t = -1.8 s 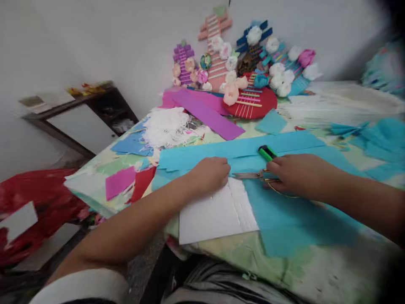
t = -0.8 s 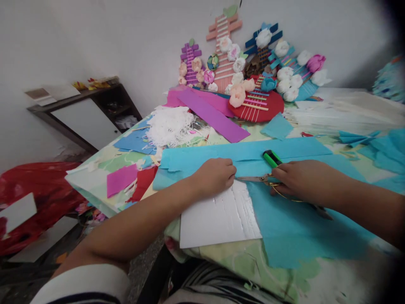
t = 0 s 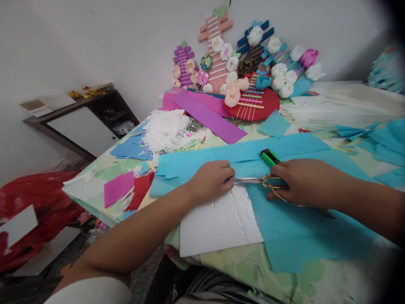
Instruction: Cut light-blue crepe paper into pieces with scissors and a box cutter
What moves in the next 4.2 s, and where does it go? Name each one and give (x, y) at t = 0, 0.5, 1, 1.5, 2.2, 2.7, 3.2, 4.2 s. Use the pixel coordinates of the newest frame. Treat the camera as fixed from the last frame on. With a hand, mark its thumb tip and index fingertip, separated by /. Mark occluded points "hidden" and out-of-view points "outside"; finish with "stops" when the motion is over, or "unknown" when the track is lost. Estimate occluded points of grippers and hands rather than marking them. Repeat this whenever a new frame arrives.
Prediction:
gold-handled scissors: (269, 182) (263, 181) (256, 181) (250, 182) (245, 182) (248, 175) (251, 178) (238, 187)
large light-blue crepe paper sheet: (280, 187) (279, 187) (276, 186) (273, 185) (270, 184) (261, 183) (269, 188) (269, 191)
left hand: (231, 178)/(230, 182) (232, 179)/(231, 184) (232, 177)/(231, 183) (232, 178)/(233, 184) (233, 177)/(234, 184) (216, 149)/(217, 155) (211, 168)/(211, 174) (209, 179)/(212, 174)
right hand: (270, 192)/(279, 185) (265, 189)/(271, 183) (257, 190)/(265, 180) (253, 189)/(261, 183) (247, 187)/(255, 181) (247, 186)/(256, 175) (250, 190)/(260, 178) (235, 196)/(250, 190)

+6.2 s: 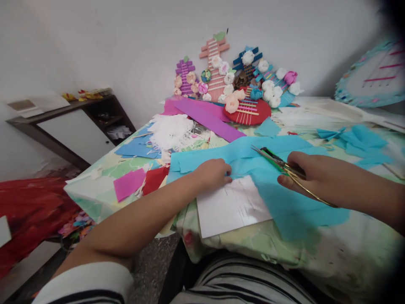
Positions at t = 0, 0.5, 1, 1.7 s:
gold-handled scissors: (288, 171) (280, 171) (250, 178) (243, 176)
left hand: (232, 180)/(229, 176) (223, 174)/(223, 175) (215, 180)/(213, 178) (213, 174)/(214, 173)
right hand: (274, 178)/(292, 178) (271, 179)/(289, 176) (252, 187)/(256, 174) (245, 185)/(250, 173)

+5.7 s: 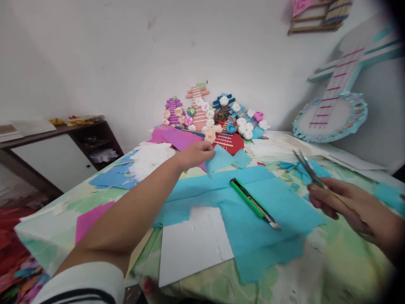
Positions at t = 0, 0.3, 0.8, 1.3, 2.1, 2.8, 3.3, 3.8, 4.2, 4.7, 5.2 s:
gold-handled scissors: (320, 184) (264, 177) (269, 167) (294, 195) (292, 197) (296, 205) (295, 208) (294, 212) (290, 216) (292, 216) (291, 220)
small light-blue crepe paper piece: (218, 160) (227, 180) (245, 201) (231, 180) (243, 188) (241, 195) (243, 206) (251, 206) (253, 209) (249, 208) (248, 217)
left hand: (214, 153)/(211, 157) (222, 170)/(215, 169) (250, 194)/(246, 193) (237, 154)/(238, 158) (258, 173)/(256, 167) (256, 177)/(255, 175) (260, 177)/(249, 193) (262, 181)/(251, 196) (260, 179)/(255, 188) (259, 182)/(258, 184) (262, 190)/(259, 195)
right hand: (298, 186)/(310, 207) (253, 170)/(253, 184) (252, 173)/(259, 174) (289, 201)/(298, 208) (292, 193)/(292, 213) (302, 202)/(287, 222) (298, 207)/(288, 225) (299, 214)/(287, 227) (291, 225)/(288, 231) (295, 217)/(288, 231) (291, 222)/(290, 240)

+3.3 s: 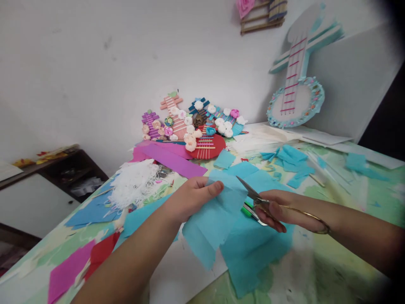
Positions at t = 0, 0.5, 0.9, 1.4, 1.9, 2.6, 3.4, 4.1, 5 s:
gold-handled scissors: (268, 203) (269, 207) (268, 212) (270, 211) (269, 217) (267, 222) (264, 226) (266, 225) (278, 216)
small light-blue crepe paper piece: (214, 217) (224, 214) (227, 217) (224, 216) (224, 226) (238, 237) (238, 240) (235, 243) (241, 238)
left hand: (224, 183)/(222, 200) (230, 186)/(226, 202) (229, 183)/(229, 192) (228, 187)/(230, 187) (231, 195)/(233, 199) (238, 209)/(237, 186) (233, 207)/(232, 187) (240, 221)/(232, 186) (241, 225)/(242, 200)
right hand: (267, 205)/(267, 222) (270, 211)/(269, 223) (266, 223)/(271, 227) (269, 213)/(271, 226) (266, 220)/(274, 236) (259, 235)/(272, 240) (254, 235)/(270, 238) (257, 243)/(275, 239) (274, 234)/(291, 224)

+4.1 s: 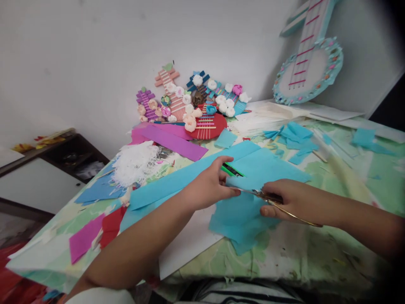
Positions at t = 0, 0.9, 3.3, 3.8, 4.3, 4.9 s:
gold-handled scissors: (266, 197) (278, 188) hidden (361, 187) (256, 163) (253, 159)
large light-blue crepe paper sheet: (244, 179) (244, 179) (244, 179) (244, 179) (244, 179) (234, 185)
small light-blue crepe paper piece: (235, 213) (242, 208) (296, 160) (296, 147) stops
left hand: (241, 193)/(234, 162) (242, 196)/(244, 174) (326, 153)/(326, 147) (214, 161)/(212, 159) (132, 255)/(156, 282) (196, 183)/(188, 173)
right hand: (257, 211)/(274, 209) (273, 205)/(291, 195) unknown

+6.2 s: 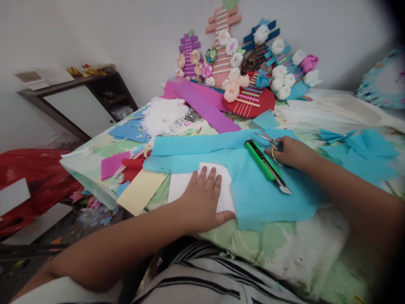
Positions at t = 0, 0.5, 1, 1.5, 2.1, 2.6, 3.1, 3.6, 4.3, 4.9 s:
gold-handled scissors: (275, 146) (270, 146) (266, 133) (263, 135) (268, 132) (287, 154) (346, 175) (353, 176) stops
green box cutter: (265, 165) (265, 165) (265, 165) (265, 165) (265, 165) (265, 165) (265, 165) (260, 165) (266, 149) (252, 139)
large light-blue crepe paper sheet: (253, 173) (247, 173) (248, 173) (243, 171) (247, 173) stops
white foam board: (200, 194) (193, 187) (188, 185) stops
left hand: (237, 216)/(221, 178) (211, 213)/(209, 176) (237, 229)/(242, 194) (236, 219)/(238, 187) (212, 163)/(214, 166) (218, 160)/(218, 160) (229, 184)/(225, 177) (232, 171)/(229, 168) (217, 167)/(215, 158) (211, 153)/(209, 139)
right hand: (266, 151)/(278, 148) (260, 151)/(276, 150) (256, 141)/(271, 133) (254, 140)/(267, 138) (256, 138)/(269, 133) (279, 155)/(295, 161) (338, 174)/(361, 181) (251, 169)/(260, 167) (269, 146)/(256, 154) (252, 135)/(243, 139)

